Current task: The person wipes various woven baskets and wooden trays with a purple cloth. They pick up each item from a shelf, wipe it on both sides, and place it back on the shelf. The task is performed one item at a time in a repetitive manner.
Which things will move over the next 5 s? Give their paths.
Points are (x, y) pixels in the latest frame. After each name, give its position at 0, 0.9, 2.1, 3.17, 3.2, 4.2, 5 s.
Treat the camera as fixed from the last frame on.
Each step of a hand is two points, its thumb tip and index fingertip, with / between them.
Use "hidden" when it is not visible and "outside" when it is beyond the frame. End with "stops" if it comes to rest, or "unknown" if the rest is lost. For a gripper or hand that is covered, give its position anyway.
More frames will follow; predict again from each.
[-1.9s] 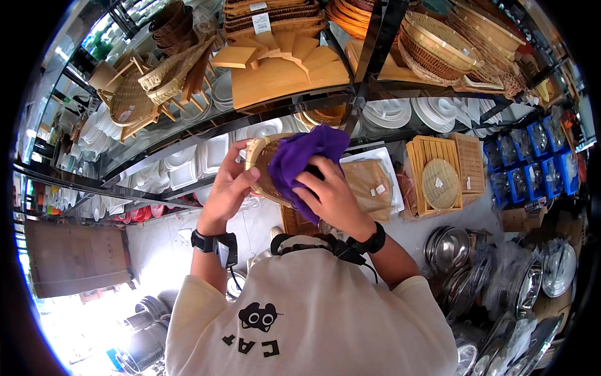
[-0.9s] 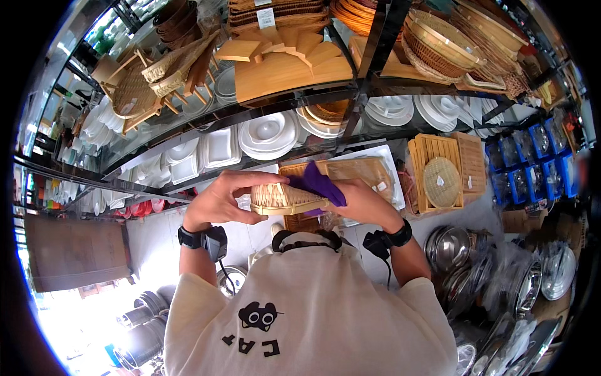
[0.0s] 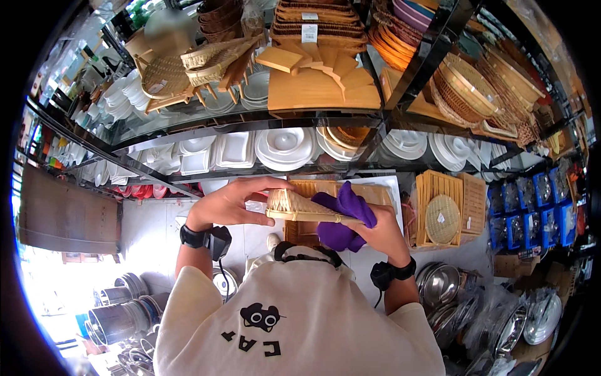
purple cloth: (345, 215) (364, 201) (347, 216) (359, 219) (359, 219) (366, 223) (401, 184)
small woven bamboo scoop basket: (302, 207) (323, 204) (219, 23) (221, 45) stops
fan-shaped stepped wooden tray: (321, 78) (321, 78) (321, 78) (321, 78) (321, 78) (317, 89) (300, 153)
left hand: (271, 230)/(290, 187) (270, 198)/(282, 192) (199, 33)/(204, 24) (267, 63)/(279, 80) (263, 60)/(276, 76) (270, 56)/(279, 60) (238, 145)/(234, 108)
right hand: (346, 225)/(350, 211) (355, 207)/(351, 186) (354, 206)/(351, 194) (366, 210)/(363, 196) (367, 212)/(363, 198) (373, 214)/(370, 202) (433, 194)/(410, 173)

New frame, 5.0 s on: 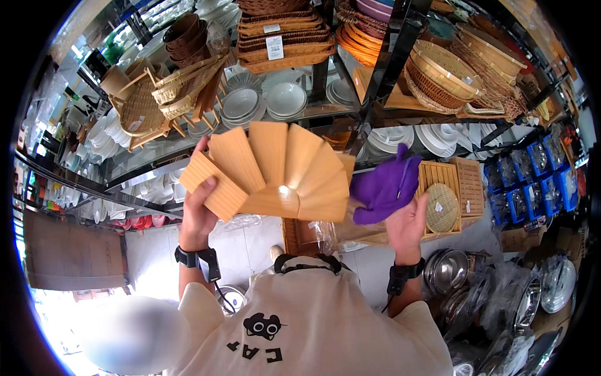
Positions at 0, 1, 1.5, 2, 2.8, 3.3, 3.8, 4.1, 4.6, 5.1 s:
purple cloth: (386, 186) (332, 186) (346, 202) (354, 212) (371, 219) (352, 199) (384, 192) (399, 186) (377, 204) (356, 219)
fan-shaped stepped wooden tray: (277, 174) (297, 210) (291, 193) (295, 199) (289, 215) (304, 215) (330, 187) (337, 186) (319, 185) (297, 158)
left hand: (213, 179)/(207, 139) (275, 208)/(279, 169) (258, 195)/(255, 154) (256, 210)/(253, 164) (226, 234)/(233, 189) (273, 247)/(303, 214) (253, 204)/(273, 166) (250, 188)/(270, 186) (266, 198)/(284, 198) (254, 178)/(275, 175)
right hand: (421, 192)/(394, 172) (321, 211)/(317, 187) (336, 227)/(340, 204) (356, 209)/(358, 189) (364, 223)/(360, 215) (344, 216)/(336, 193) (361, 201)/(366, 179) (372, 189)/(376, 169) (358, 182)/(354, 167) (337, 218)/(341, 196)

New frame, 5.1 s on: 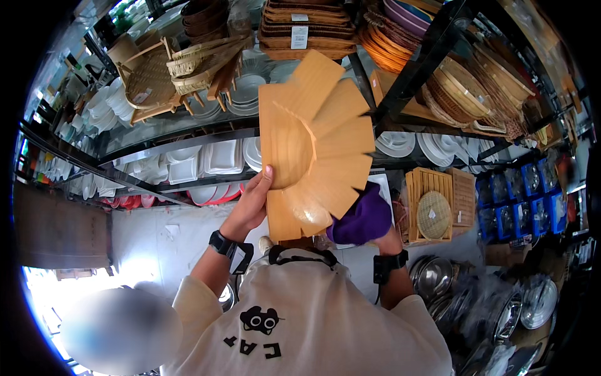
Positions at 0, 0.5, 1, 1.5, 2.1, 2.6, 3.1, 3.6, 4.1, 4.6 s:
purple cloth: (363, 218) (359, 222) (358, 132) (283, 100) (303, 90) (346, 85) (299, 128) (350, 248) (337, 235) (336, 195)
fan-shaped stepped wooden tray: (313, 150) (317, 131) (268, 177) (205, 220) (198, 212) (190, 222) (213, 206) (300, 149) (319, 119) (311, 98)
left hand: (269, 165)/(288, 165) (286, 146)/(302, 147) (227, 204)/(248, 194) (180, 256)/(196, 239) (173, 248)/(187, 233) (171, 256)/(186, 242) (180, 238)/(194, 226) (269, 170)/(283, 166) (295, 134)/(312, 133) (302, 122)/(313, 125)
right hand: (345, 215)/(351, 194) (359, 214)/(363, 197) (342, 126)/(355, 104) (273, 96)/(288, 77) (294, 77)/(309, 63) (339, 74)/(355, 69) (311, 131)/(300, 120) (347, 215)/(341, 206) (344, 194)/(337, 177) (346, 156)/(339, 151)

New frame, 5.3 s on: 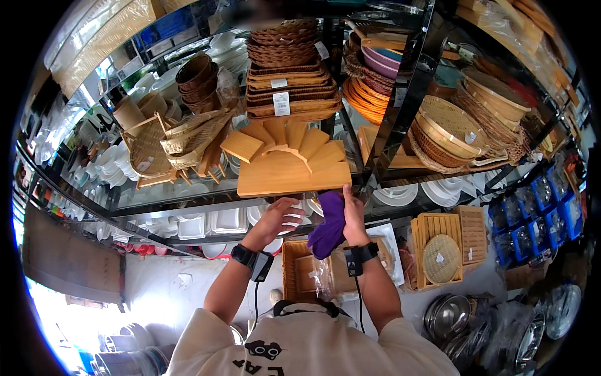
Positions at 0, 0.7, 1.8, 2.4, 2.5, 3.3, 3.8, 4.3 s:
purple cloth: (328, 225) (334, 220) (340, 216) (334, 235) (325, 250) (322, 269) (341, 276) (355, 245)
small woven bamboo scoop basket: (194, 125) (194, 125) (183, 104) (269, 233) (275, 246) (287, 266) (262, 218) (297, 256)
left hand: (290, 201)/(298, 204) (161, 155)/(167, 150) (168, 109)/(170, 99) (245, 277)/(255, 264) (252, 282)/(263, 270) (270, 282)/(266, 239) (239, 227)/(233, 202) (279, 264)/(275, 229)
right hand: (348, 185)/(337, 194) (348, 173)/(340, 192) (350, 173)/(341, 188) (344, 211)/(336, 201) (327, 228)/(321, 221) (326, 253)/(326, 244) (347, 263)/(349, 255) (376, 244)/(383, 224)

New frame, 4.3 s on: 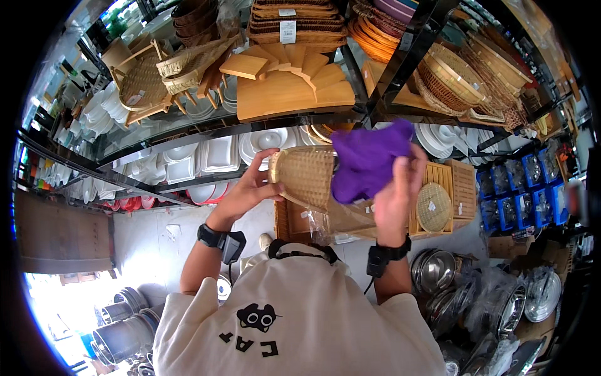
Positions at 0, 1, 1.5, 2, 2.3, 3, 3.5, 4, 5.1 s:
purple cloth: (368, 162) (317, 184) (333, 206) (333, 210) (331, 210) (325, 212) (329, 206) (378, 142) (354, 171)
small woven bamboo scoop basket: (303, 176) (296, 174) (262, 112) (275, 92) stops
larger woven bamboo scoop basket: (193, 59) (193, 59) (193, 59) (193, 59) (193, 59) (201, 54) (200, 43) (322, 130) (325, 166)
left hand: (283, 186)/(278, 150) (282, 200)/(276, 157) (232, 118)/(231, 107) (246, 101)/(242, 96) (216, 111)/(220, 98) (175, 63)/(174, 54) (176, 65)/(178, 54) (276, 185)/(291, 174) (299, 177)/(299, 164)
right hand: (391, 160)/(396, 143) (330, 196)/(320, 188) (349, 200)/(342, 193) (346, 204)/(342, 198) (342, 203)/(338, 197) (336, 206)/(333, 201) (344, 202)/(340, 194) (398, 150)/(403, 133) (364, 169)/(378, 151)

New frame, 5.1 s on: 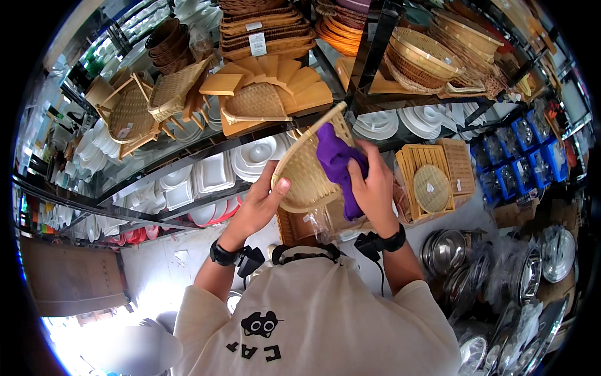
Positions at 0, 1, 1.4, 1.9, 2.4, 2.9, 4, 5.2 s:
purple cloth: (340, 164) (330, 148) (309, 194) (323, 156) (328, 168) (331, 179) (331, 164) (337, 167)
larger woven bamboo scoop basket: (311, 164) (307, 149) (321, 158) (303, 148) (277, 142) (289, 139) (287, 71) (307, 84)
left hand: (288, 179)/(287, 167) (306, 189)/(288, 170) (305, 195)/(289, 176) (293, 186)/(278, 171) (246, 147)/(246, 147) (252, 132)/(260, 130) (282, 83)/(262, 71) (295, 110)/(282, 90)
right hand: (349, 160)/(359, 141) (323, 154)/(331, 152) (310, 192)/(313, 186) (306, 170)/(306, 159) (329, 171)/(333, 164) (343, 165)/(341, 168) (346, 151)/(340, 151) (350, 157)/(346, 159)

